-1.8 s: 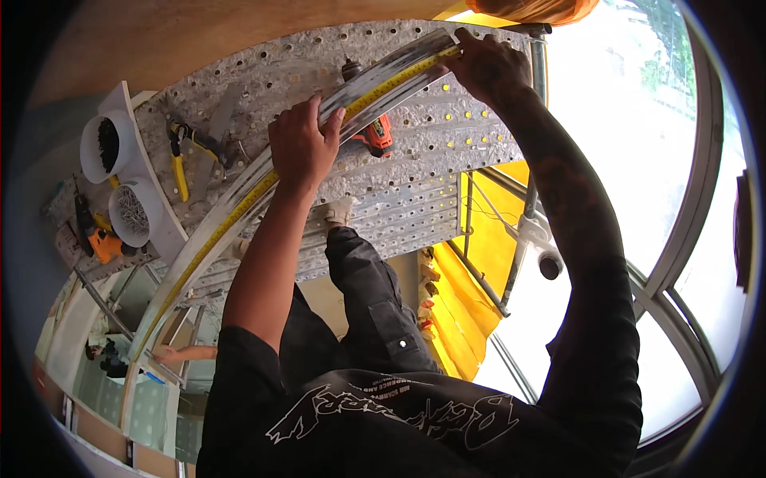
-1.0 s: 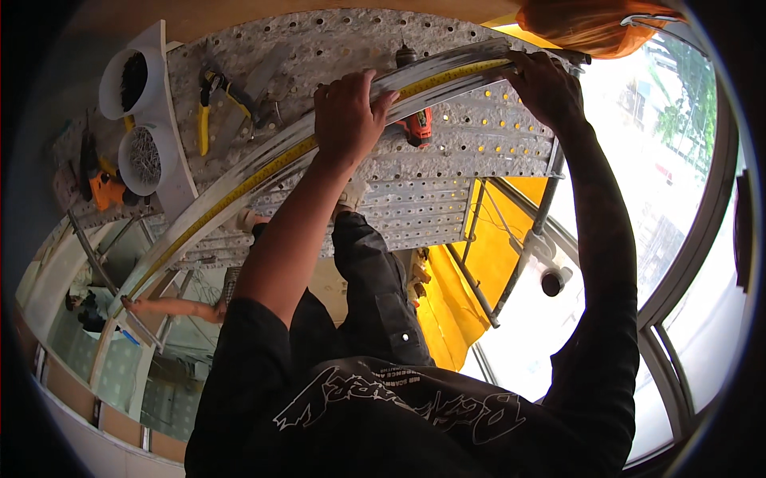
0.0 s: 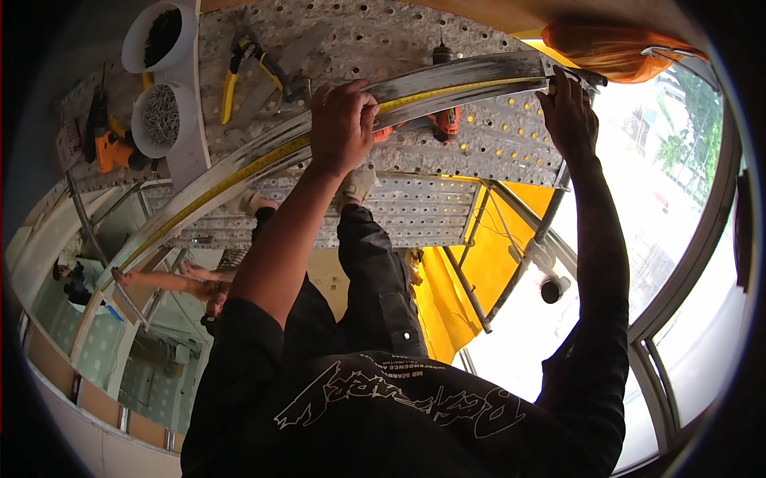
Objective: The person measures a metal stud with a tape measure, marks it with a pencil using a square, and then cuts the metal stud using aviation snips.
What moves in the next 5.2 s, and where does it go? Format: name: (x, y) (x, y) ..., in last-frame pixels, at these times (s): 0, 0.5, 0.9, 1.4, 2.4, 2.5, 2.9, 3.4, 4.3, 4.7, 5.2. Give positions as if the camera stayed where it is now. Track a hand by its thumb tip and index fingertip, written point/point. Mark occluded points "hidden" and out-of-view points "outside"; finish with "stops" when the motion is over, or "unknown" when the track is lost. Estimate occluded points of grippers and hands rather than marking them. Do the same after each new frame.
yellow and black tape measure: (551, 84) (501, 86) (484, 119) (475, 256) (491, 357) (499, 345) (532, 331) (555, 335) (480, 392) (419, 443) outside
left hand: (372, 104)/(370, 99) (377, 106)/(373, 101) (300, 162)/(290, 148) (186, 266)/(187, 262) (189, 318)/(174, 283) (198, 304)/(180, 273) (185, 288)/(170, 261) (157, 266)/(162, 257) (72, 386)/(49, 352) (248, 305)/(239, 295) (139, 348)/(159, 327)
right hand: (540, 91)/(556, 66) (502, 103)/(502, 69) (490, 147)/(486, 115) (480, 248)/(476, 224) (467, 445)/(494, 399) (483, 444)/(509, 403) (517, 448)/(555, 416) (554, 428)/(583, 396) (466, 407)/(466, 378) (409, 461)/(413, 423) outside

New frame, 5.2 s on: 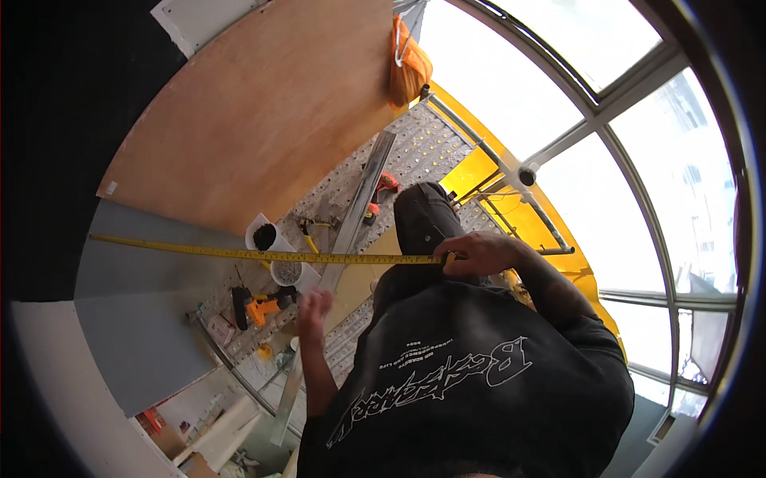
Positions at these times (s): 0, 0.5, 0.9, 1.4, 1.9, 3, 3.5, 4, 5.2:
yellow and black tape measure: (450, 259) (455, 241) (574, 247) (507, 217) (509, 149) (517, 80) (514, 51) outside outside
left hand: (313, 292)/(321, 288) (199, 236)/(204, 234) (94, 247)/(95, 240) (74, 191)/(74, 187) (49, 147)/(49, 143) unknown
right hand: (448, 272)/(439, 254) (452, 269)/(440, 231) (555, 226)/(555, 210) (525, 241)/(529, 233) (506, 145)/(504, 140) (526, 96)/(523, 94) (505, 36)/(499, 42) outside outside

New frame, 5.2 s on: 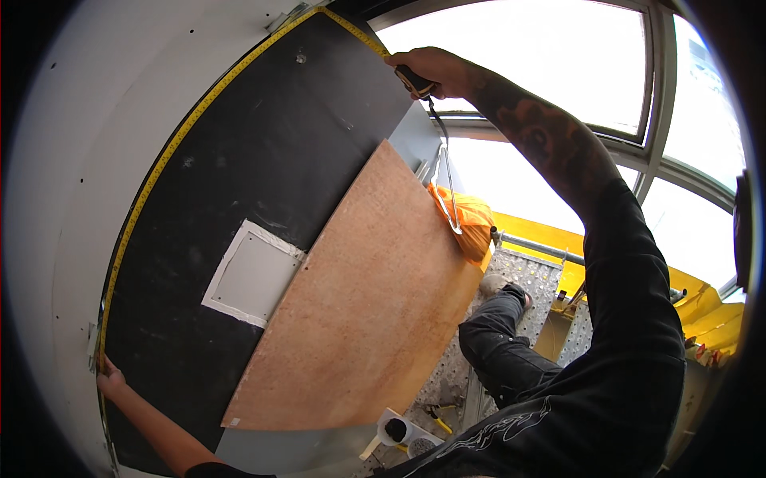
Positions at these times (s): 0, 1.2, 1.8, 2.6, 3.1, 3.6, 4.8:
yellow and black tape measure: (414, 80) (493, 286) (551, 360) (478, 438) (477, 442) (469, 435) (482, 331)
left hand: (91, 364)/(92, 354) (227, 376)/(231, 371) (428, 469)/(430, 466) outside outside outside (472, 386)/(468, 386)
right hand: (387, 57)/(398, 72) (505, 275)/(501, 251) (574, 350)/(547, 345) (479, 460)/(466, 454) (474, 468)/(461, 462) (480, 442)/(465, 437) (493, 326)/(476, 328)

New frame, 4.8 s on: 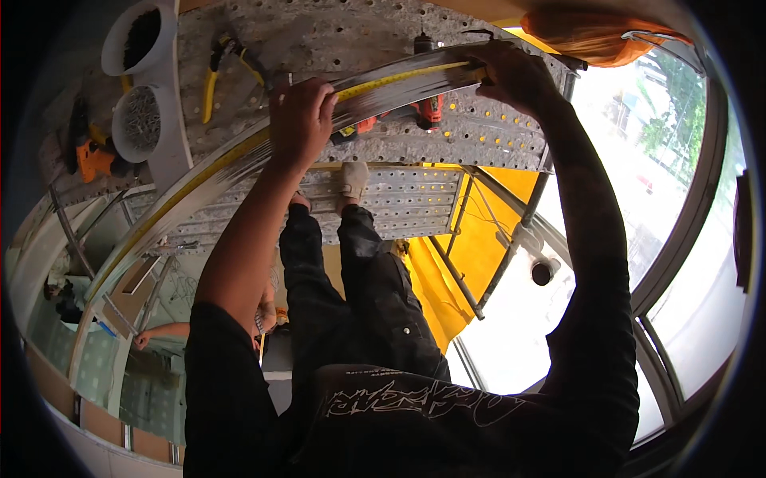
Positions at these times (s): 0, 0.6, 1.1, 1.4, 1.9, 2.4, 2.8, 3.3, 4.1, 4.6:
yellow and black tape measure: (483, 71) (503, 65) (482, 71) (477, 72) (483, 61) (482, 61) (490, 69) (490, 71) (471, 66) (446, 89)
yellow pencil: hidden hidden hidden hidden hidden hidden (454, 85) (433, 77) hidden hidden
left hand: (335, 93)/(332, 86) (392, 64)/(391, 59) (405, 64)/(395, 61) (405, 64)/(392, 61) (405, 64)/(394, 61) (406, 64)/(395, 61) (405, 65)/(393, 60) (409, 65)/(399, 61) (407, 66)/(397, 61) (341, 131)/(323, 116)
right hand: (482, 85)/(470, 48) (500, 87)/(496, 44) (470, 93)/(473, 43) (479, 56)/(484, 32) (451, 61)/(449, 70) (465, 61)/(458, 40) (434, 77)/(434, 64) (426, 81)/(426, 69) (449, 85)/(453, 61) (453, 107)/(446, 63)

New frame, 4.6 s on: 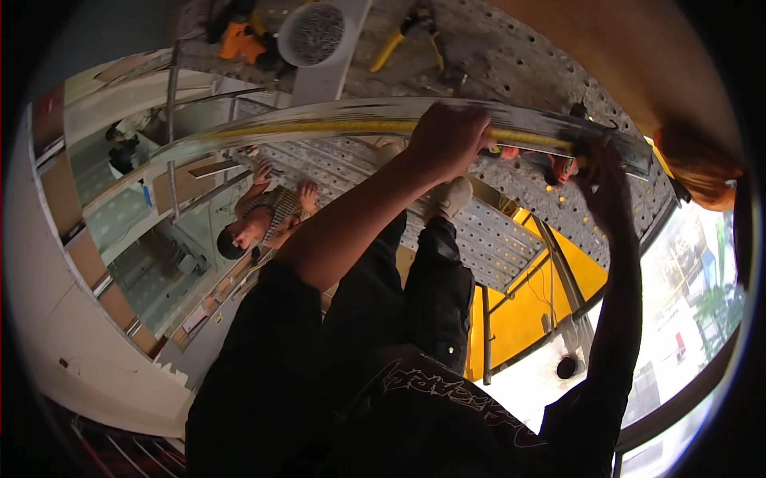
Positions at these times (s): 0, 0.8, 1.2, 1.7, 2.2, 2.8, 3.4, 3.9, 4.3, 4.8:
yellow and black tape measure: (584, 155) (528, 216) (505, 227) (568, 213) (567, 205) (583, 208) (589, 212) (588, 219) stops
steel try square: (439, 52) (439, 52) (439, 52) (439, 52) (439, 52) (402, 47) (387, 29) (534, 101) (555, 117) (557, 113)
yellow pencil: hidden hidden hidden hidden hidden hidden hidden (555, 232) (554, 238) (571, 204)
left hand: (487, 144)/(478, 124) (379, 185)/(382, 177) (459, 224)/(471, 202) (359, 84)/(337, 90) (373, 80)/(357, 87) (362, 60)/(362, 63) (320, 36)/(318, 30) (490, 171)/(516, 160) (518, 170)/(551, 162) (523, 162)/(554, 143)
right hand: (579, 175)/(591, 135) (515, 234)/(532, 196) (488, 249)/(508, 214) (554, 225)/(572, 202) (559, 217)/(565, 198) (575, 214)/(586, 197) (574, 220)/(581, 207) (549, 228)/(575, 221) (545, 236)/(576, 227) (566, 217)/(573, 203)

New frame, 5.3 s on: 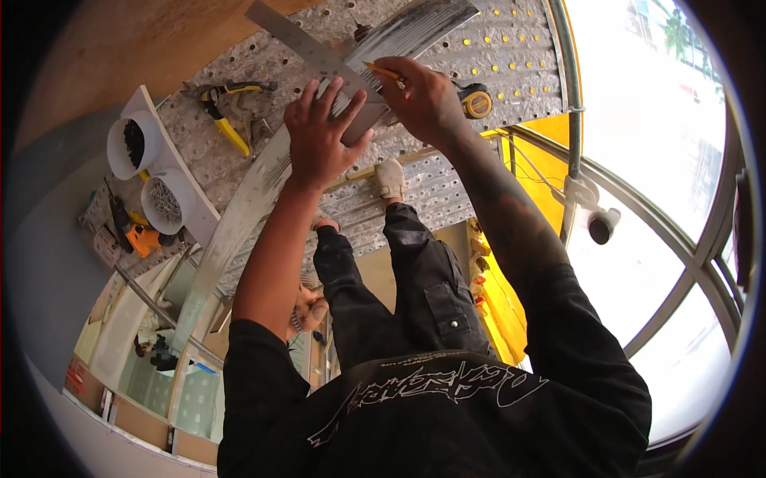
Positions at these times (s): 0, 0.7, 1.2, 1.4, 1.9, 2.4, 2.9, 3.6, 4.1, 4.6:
yellow and black tape measure: (476, 103) (476, 103) (476, 103) (476, 103) (476, 103) (469, 102) (443, 138) (346, 160) (278, 37) (282, 28)
steel try square: (328, 63) (328, 62) (331, 63) (329, 78) (216, 108) (220, 117) (224, 122) stops
yellow pencil: (383, 72) (356, 65) (452, 160) (450, 150) (479, 130) hidden hidden hidden hidden hidden
left hand: (365, 128)/(365, 91) (365, 130)/(368, 91) (361, 126)/(365, 88) (347, 135)/(345, 96) (245, 148)/(239, 121) (221, 159)/(222, 144) (381, 178)/(360, 136) (363, 170)/(350, 133) (296, 41)/(279, 27) (290, 29)/(284, 9)
right hand: (383, 77)/(381, 63) (370, 83)/(360, 65) (465, 174)/(456, 163) (458, 164)/(450, 154) (476, 147)/(473, 131) (464, 98)/(473, 81) (432, 143)/(433, 133) (409, 141)/(411, 149) (362, 90)/(367, 112) (360, 87)/(363, 112)

